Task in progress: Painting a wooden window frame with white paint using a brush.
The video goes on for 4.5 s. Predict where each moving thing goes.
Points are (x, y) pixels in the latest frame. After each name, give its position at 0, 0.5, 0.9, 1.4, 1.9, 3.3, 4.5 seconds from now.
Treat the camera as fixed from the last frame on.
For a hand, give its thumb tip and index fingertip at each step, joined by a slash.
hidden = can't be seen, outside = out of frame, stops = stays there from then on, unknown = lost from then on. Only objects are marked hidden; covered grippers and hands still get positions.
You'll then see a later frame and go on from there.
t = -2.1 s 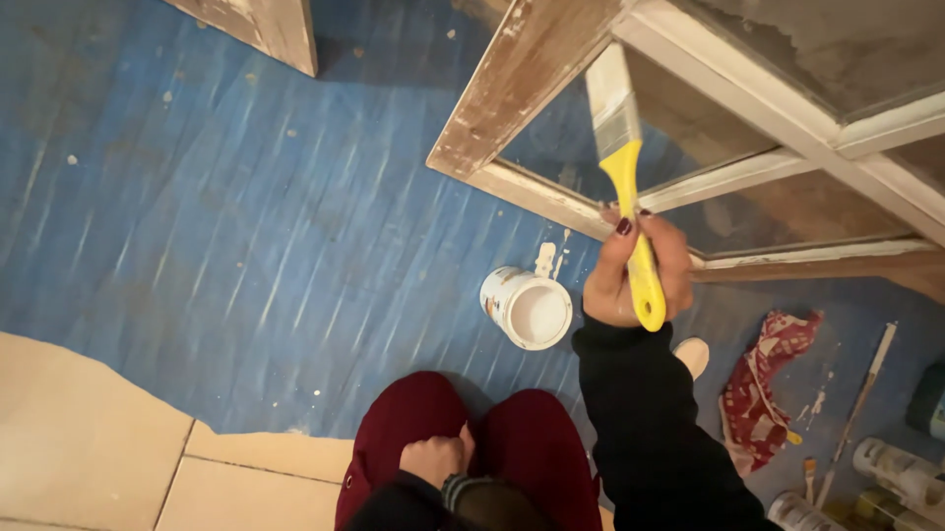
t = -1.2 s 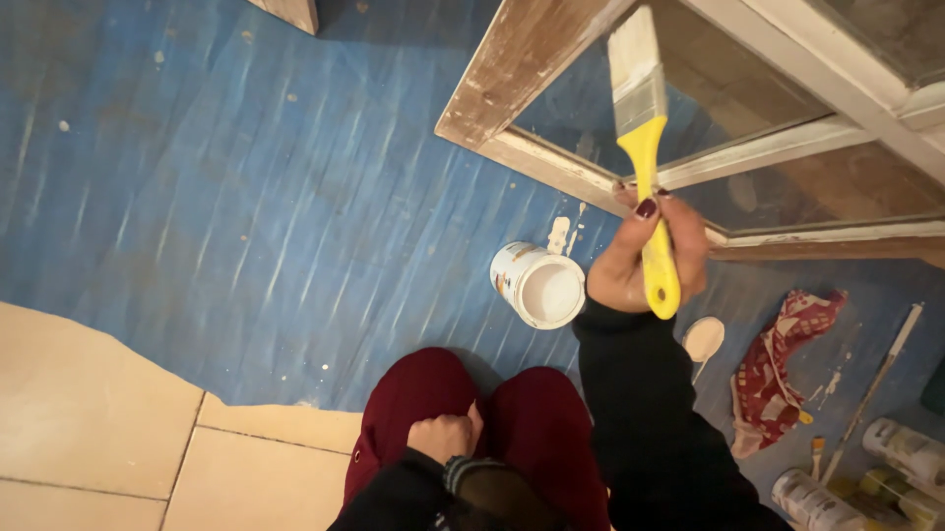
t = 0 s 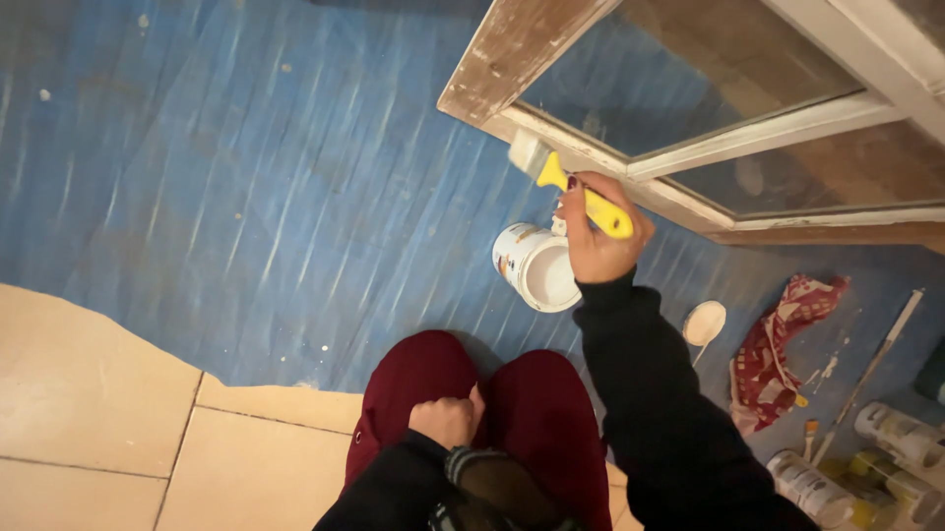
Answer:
yellow-handled paintbrush: (565, 180) (551, 145) (564, 151) (552, 141) (540, 149) (664, 144) (655, 150)
right hand: (577, 191)/(582, 175) (555, 148)/(566, 151) (579, 153)/(588, 157) (555, 148)/(564, 149) (544, 159)/(552, 159) (710, 181)/(720, 180) (687, 181)/(698, 174)

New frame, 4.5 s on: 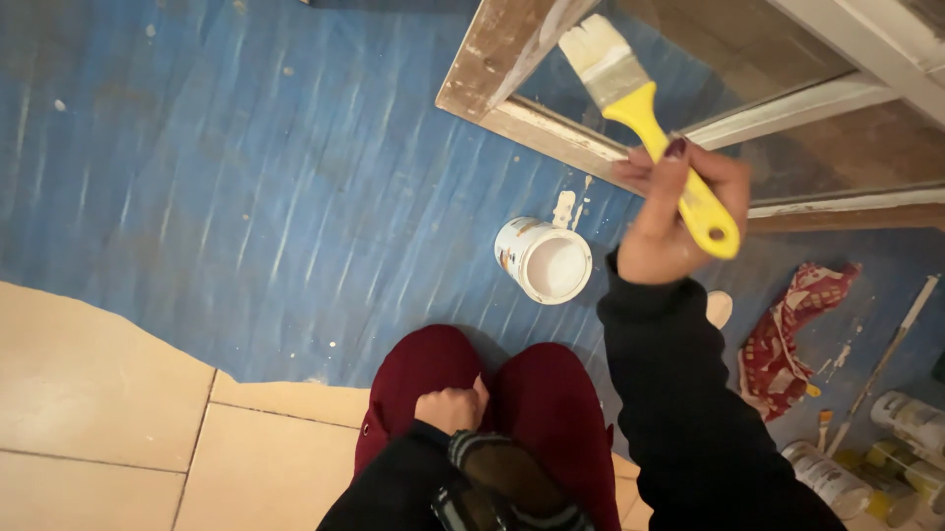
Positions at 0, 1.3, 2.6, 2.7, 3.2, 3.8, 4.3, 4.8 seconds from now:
yellow-handled paintbrush: (647, 130) (672, 382) (593, 270) (597, 272) (615, 296) (615, 299) (615, 287) (612, 290)
left hand: (476, 380)/(461, 406) (470, 366)/(453, 384) (488, 403)/(469, 342) (492, 396)/(472, 337) (495, 385)/(469, 333) (490, 379)/(463, 329) (489, 378)/(462, 329) unknown
right hand: (679, 159)/(692, 152) (685, 407)/(693, 396) (595, 274)/(597, 270) (598, 276)/(602, 273) (631, 297)/(624, 303) (634, 298)/(626, 303) (649, 284)/(641, 298) (655, 281)/(636, 304)

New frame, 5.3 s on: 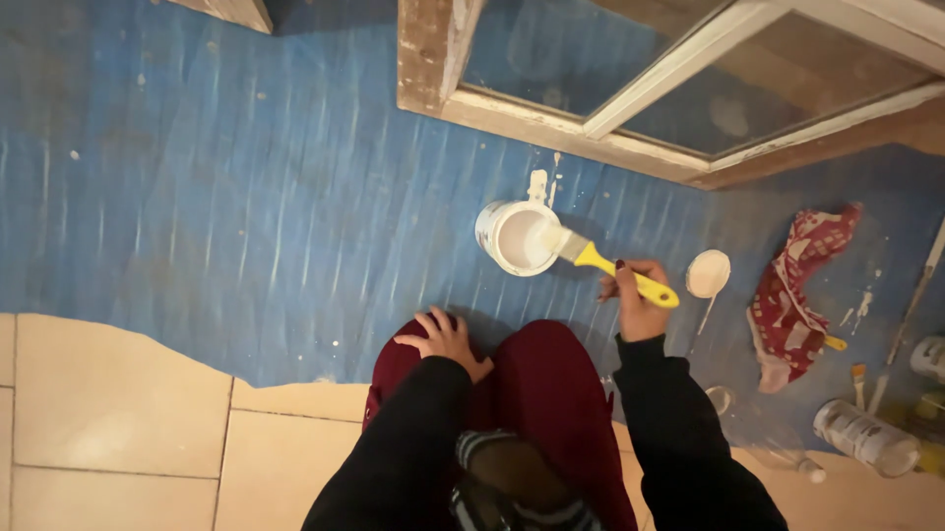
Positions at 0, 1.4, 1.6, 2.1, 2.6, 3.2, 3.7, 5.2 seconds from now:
yellow-handled paintbrush: (602, 263) (506, 128) (507, 131) (530, 141) (529, 140) (518, 137) (550, 149) (564, 153)
right hand: (621, 264)/(622, 269) (514, 130)/(516, 125) (515, 134)/(517, 129) (538, 140)/(537, 138) (536, 142)/(535, 138) (528, 138)/(527, 134) (559, 147)/(559, 144) (574, 152)/(574, 150)

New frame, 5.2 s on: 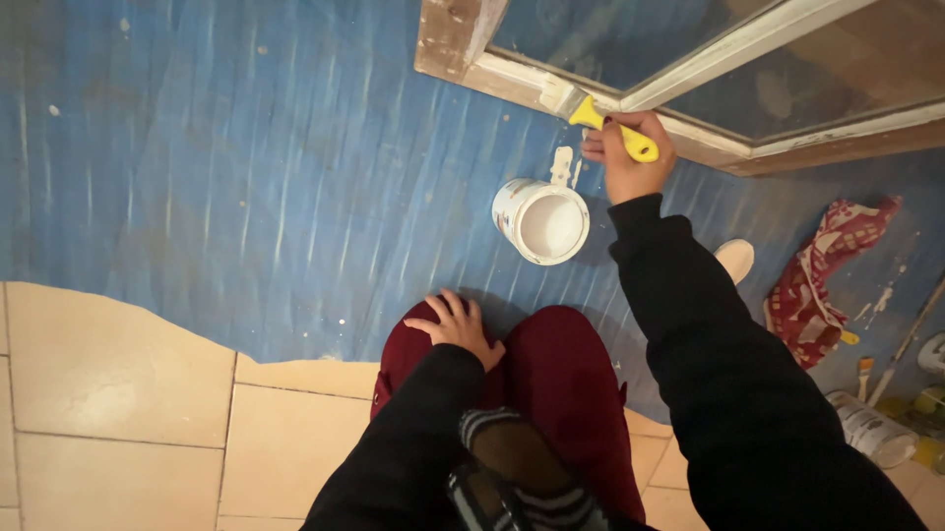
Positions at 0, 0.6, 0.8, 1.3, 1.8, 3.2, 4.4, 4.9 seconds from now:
yellow-handled paintbrush: (598, 122) (641, 140) (655, 146) (639, 140) (572, 114) (615, 157) (593, 341) (493, 289)
left hand: (497, 344)/(470, 303) (498, 344)/(470, 302) (497, 343)/(469, 302) (496, 344)/(469, 303) (496, 344)/(470, 304) (495, 342)/(467, 300) (574, 354)/(576, 337) (500, 319)/(493, 302)
right hand: (610, 121)/(610, 119) (655, 140)/(657, 139) (667, 146)/(670, 146) (641, 140)/(645, 142) (575, 116)/(576, 113) (617, 170)/(621, 167) (618, 408)/(626, 396) (647, 364)/(631, 350)

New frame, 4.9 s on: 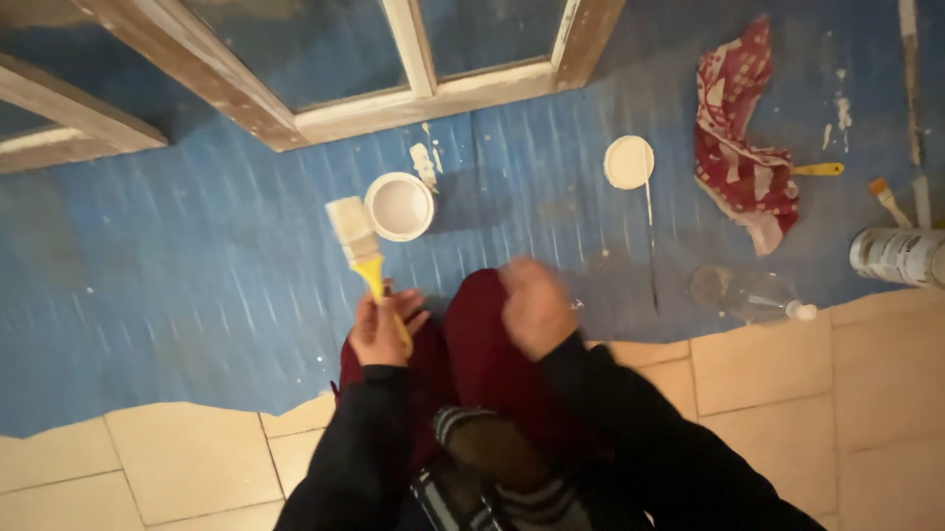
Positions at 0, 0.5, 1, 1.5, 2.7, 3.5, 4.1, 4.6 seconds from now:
yellow-handled paintbrush: (372, 276) (345, 313) (356, 318) (350, 297) (343, 289) (345, 290) (343, 288) (337, 288)
thin paint stirring stick: (651, 245) (653, 225) (694, 179) (548, 229) (386, 176) (384, 175) (382, 187) (388, 175)
left hand: (388, 298)/(382, 287) (349, 330)/(349, 326) (357, 332)/(356, 325) (357, 318)/(357, 309) (345, 309)/(354, 303) stops
right hand: (507, 281)/(497, 276) (650, 243)/(660, 245) (677, 236)/(687, 219) (574, 237)/(576, 199) (359, 174)/(365, 183) (365, 188)/(368, 196) (367, 191)/(368, 192) (380, 189)/(385, 196)

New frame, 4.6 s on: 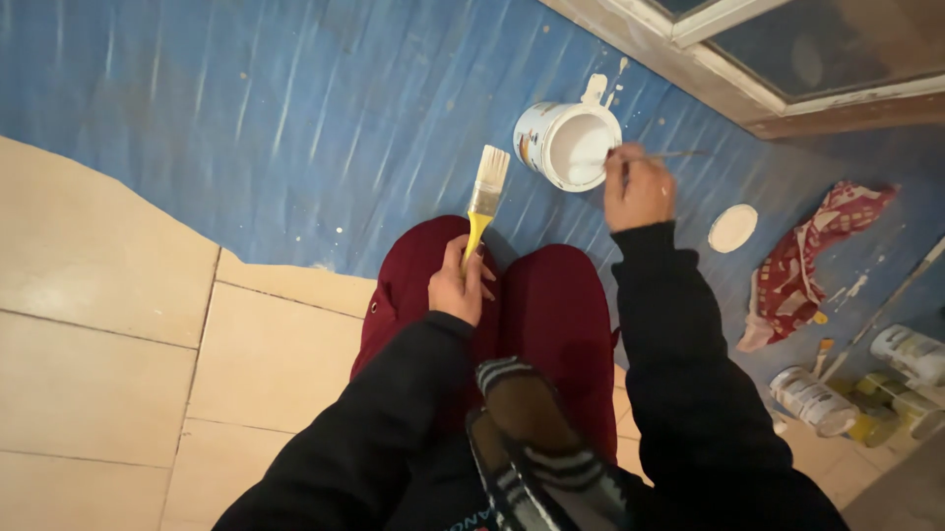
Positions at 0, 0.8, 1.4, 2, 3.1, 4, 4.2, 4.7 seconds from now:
thin paint stirring stick: (639, 156) (637, 161) (622, 163) (642, 182) (625, 165) (605, 176) (628, 163) (637, 158)

